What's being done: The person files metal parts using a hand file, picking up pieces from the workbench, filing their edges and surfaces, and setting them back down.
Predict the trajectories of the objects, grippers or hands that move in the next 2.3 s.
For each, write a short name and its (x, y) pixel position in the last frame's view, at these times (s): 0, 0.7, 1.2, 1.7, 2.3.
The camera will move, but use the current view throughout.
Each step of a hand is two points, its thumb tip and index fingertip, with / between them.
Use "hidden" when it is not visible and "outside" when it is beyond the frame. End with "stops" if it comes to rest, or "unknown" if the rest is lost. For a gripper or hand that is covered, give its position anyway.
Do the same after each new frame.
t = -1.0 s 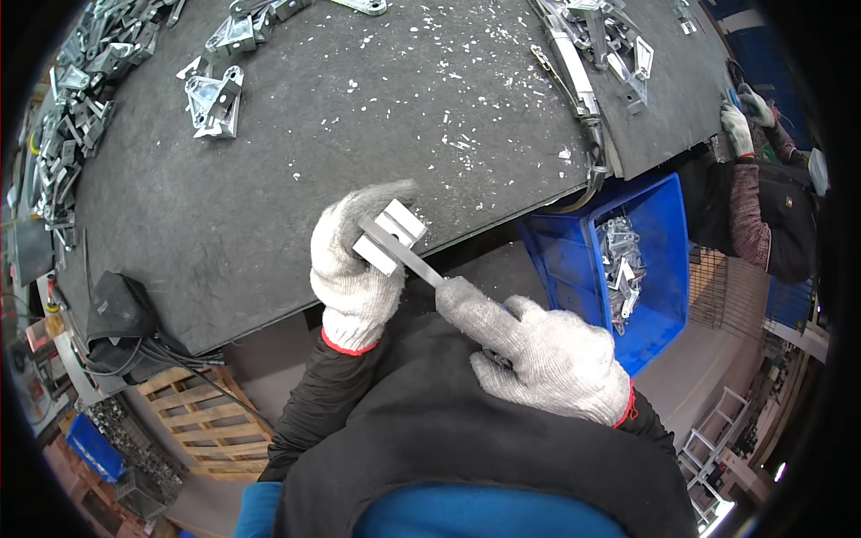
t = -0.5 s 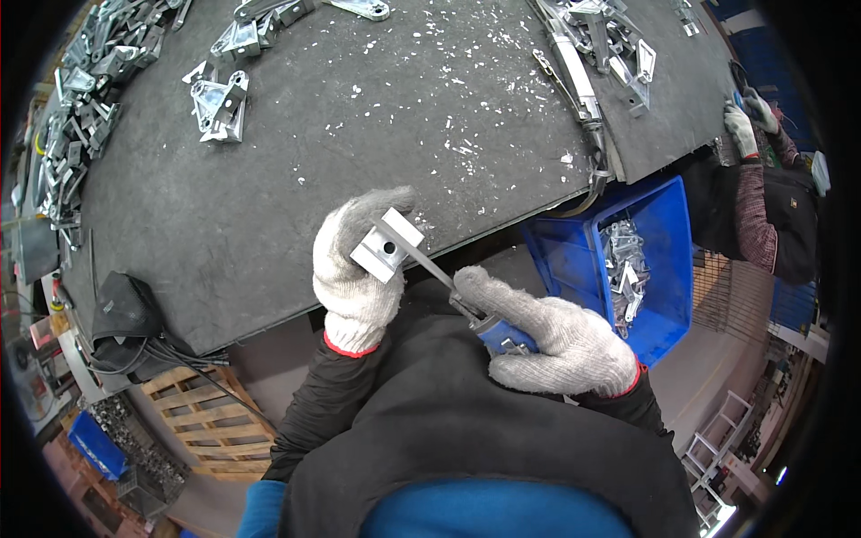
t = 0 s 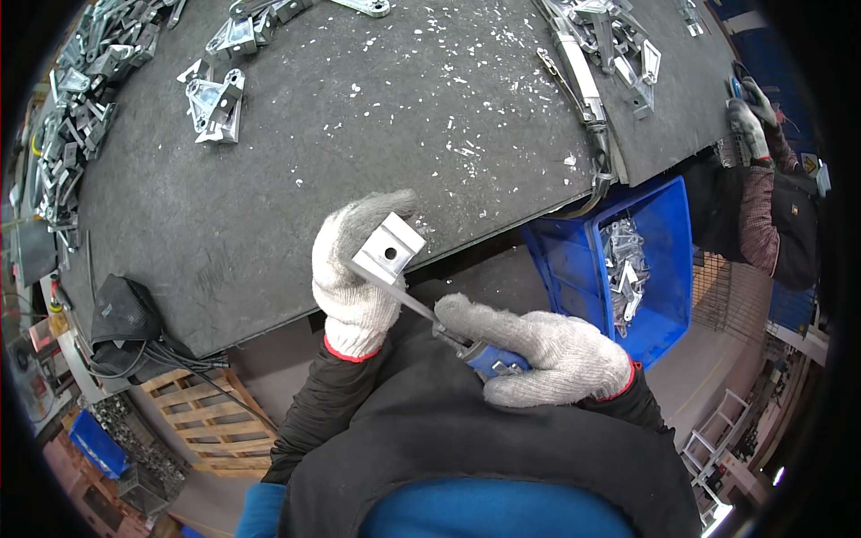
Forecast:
silver metal bracket with hole: (389, 252) (410, 226) (416, 222) stops
blue-handled filing tool: (453, 336) (495, 263) (497, 259) stops
left hand: (389, 245)/(370, 196) (410, 214)/(412, 185) (400, 220)/(418, 185) stops
right hand: (495, 394)/(441, 302) (523, 325)/(479, 276) (524, 319)/(480, 275) (531, 317)/(478, 270) (529, 316)/(474, 268)

